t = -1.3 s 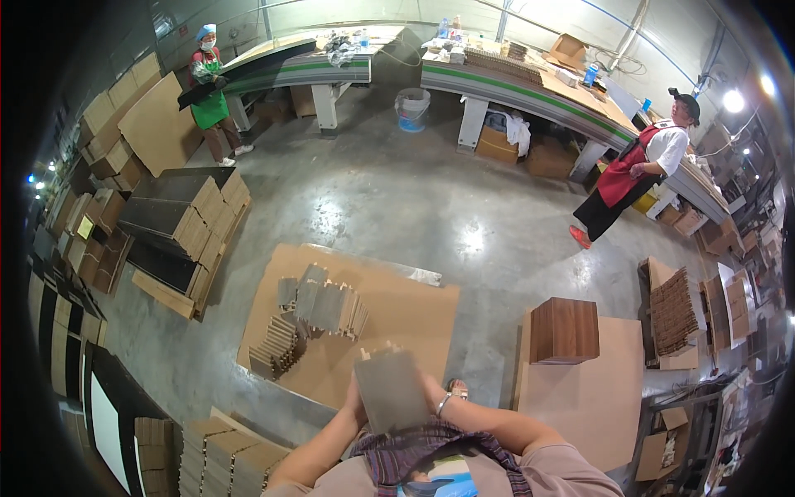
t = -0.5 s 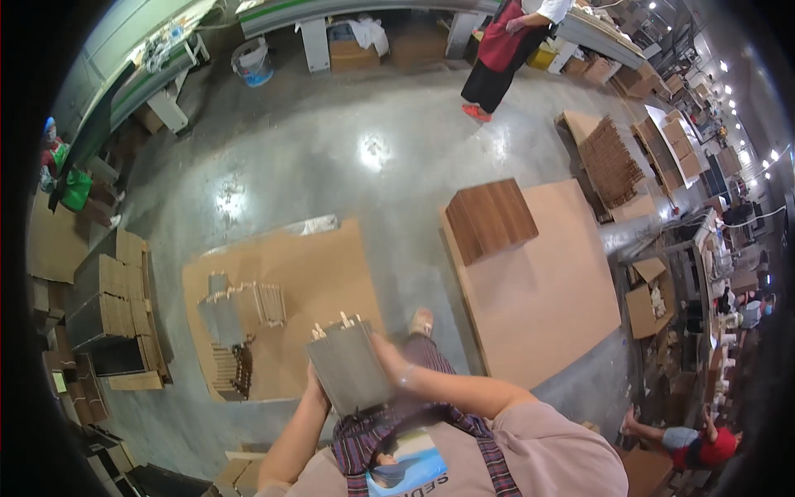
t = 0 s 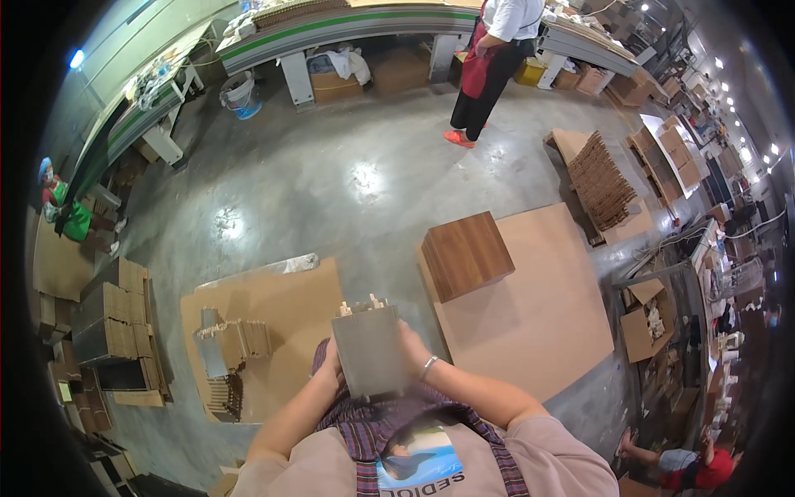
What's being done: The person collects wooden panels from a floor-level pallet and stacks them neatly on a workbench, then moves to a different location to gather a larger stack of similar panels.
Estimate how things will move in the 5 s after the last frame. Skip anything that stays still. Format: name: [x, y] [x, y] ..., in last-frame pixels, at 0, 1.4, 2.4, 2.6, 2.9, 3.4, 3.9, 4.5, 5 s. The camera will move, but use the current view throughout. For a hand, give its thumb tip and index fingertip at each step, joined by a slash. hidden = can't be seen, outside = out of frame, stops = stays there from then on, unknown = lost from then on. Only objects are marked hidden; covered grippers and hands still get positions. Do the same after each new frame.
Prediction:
stack of grey wooden panels with dowels: [370, 350] [352, 81] [369, 5] [370, 4] [372, 1] outside outside outside [357, 3]
left hand: [343, 320]/[368, 323] [335, 69]/[351, 75] [362, 2]/[368, 3] outside/[368, 0] outside outside/[364, 4] outside outside [341, 2]/[336, 11]
right hand: [397, 320]/[377, 327] [365, 68]/[355, 75] outside/[374, 1] outside/[373, 1] outside/[370, 0] outside outside outside outside/[336, 2]

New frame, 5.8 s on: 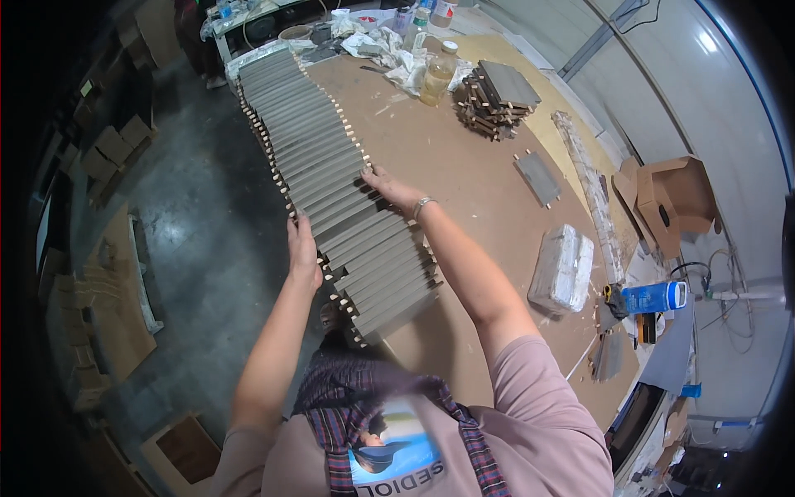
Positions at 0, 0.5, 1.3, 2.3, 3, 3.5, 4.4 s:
stack of grey wooden panels with dowels: [376, 263] [378, 269] [382, 280] [380, 278] [384, 282] stops
left hand: [302, 212]/[304, 209] [312, 248]/[318, 241] [367, 299]/[324, 272] [377, 327]/[354, 299] [375, 333]/[350, 307] [297, 259]/[289, 249] [274, 257]/[262, 260]
right hand: [361, 172]/[369, 167] [401, 201]/[396, 198] [399, 219]/[400, 205] [417, 303]/[417, 240] [421, 305]/[425, 247] [419, 202]/[411, 189] [384, 190]/[380, 184]

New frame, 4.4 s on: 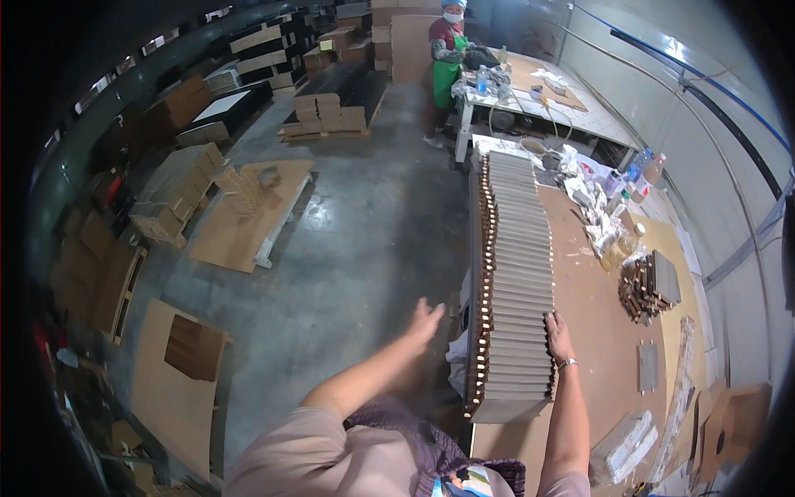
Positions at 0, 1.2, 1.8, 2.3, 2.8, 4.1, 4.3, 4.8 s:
left hand: [440, 304]/[422, 300] [285, 275]/[279, 267] [288, 283]/[284, 286] [290, 252]/[288, 259] [288, 195]/[286, 198] [299, 138]/[299, 142] [305, 133]/[306, 137] [295, 130]/[297, 132]
right hand: [548, 314]/[546, 308] [452, 269]/[456, 264] [433, 304]/[431, 309] [382, 197]/[388, 201] [378, 191]/[383, 197] [353, 106]/[355, 108] [337, 96]/[339, 97] [297, 97]/[297, 99]

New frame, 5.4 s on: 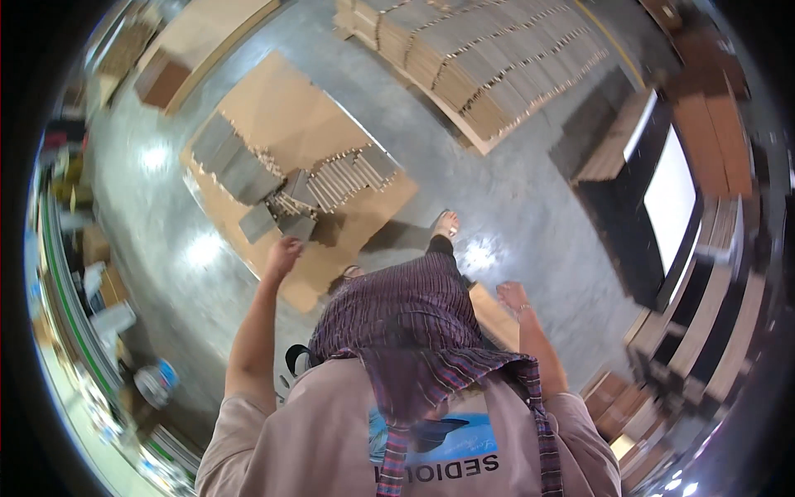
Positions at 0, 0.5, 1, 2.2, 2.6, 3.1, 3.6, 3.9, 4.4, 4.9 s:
left hand: [298, 246]/[299, 244] [368, 295]/[369, 297] [489, 285]/[473, 295] [383, 182]/[371, 190] [330, 202]/[318, 213] [341, 185]/[332, 187] [338, 188]/[326, 189] [336, 190]/[327, 191] [341, 199]/[334, 197] [346, 204]/[339, 203]
right hand: [499, 290]/[499, 289] [458, 127]/[462, 125] [424, 197]/[426, 194] [386, 168]/[393, 156] [380, 166]/[389, 154] [371, 162]/[375, 156] [364, 167]/[366, 158] [362, 173]/[360, 166] [368, 179]/[362, 178] [372, 177]/[369, 181]

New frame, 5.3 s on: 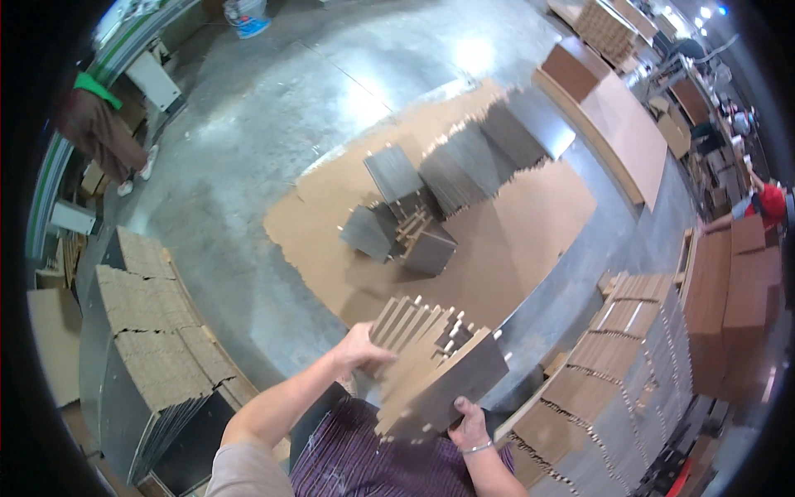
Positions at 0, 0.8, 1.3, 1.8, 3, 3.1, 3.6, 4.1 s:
stack of grey wooden panels with dowels: [431, 367] hidden hidden [133, 19] outside outside outside outside

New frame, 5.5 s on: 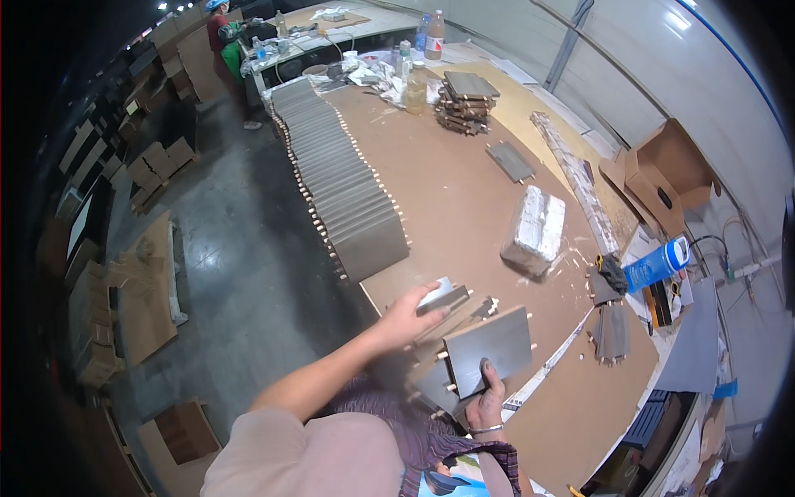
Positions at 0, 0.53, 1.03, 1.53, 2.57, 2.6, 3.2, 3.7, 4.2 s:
left hand: [451, 325]/[444, 288] [481, 360]/[491, 327] [442, 305]/[431, 282] [450, 303]/[441, 286] [456, 339]/[464, 288] [458, 340]/[465, 288] [455, 307]/[469, 297] [426, 308]/[439, 299] [422, 296]/[439, 277]
right hand: [486, 363]/[480, 354] [514, 363]/[502, 349] [513, 374]/[507, 359] [507, 378]/[497, 363] [490, 348]/[480, 338] [496, 352]/[483, 342] [498, 338]/[485, 330] [496, 345]/[483, 336] [486, 347]/[474, 340]

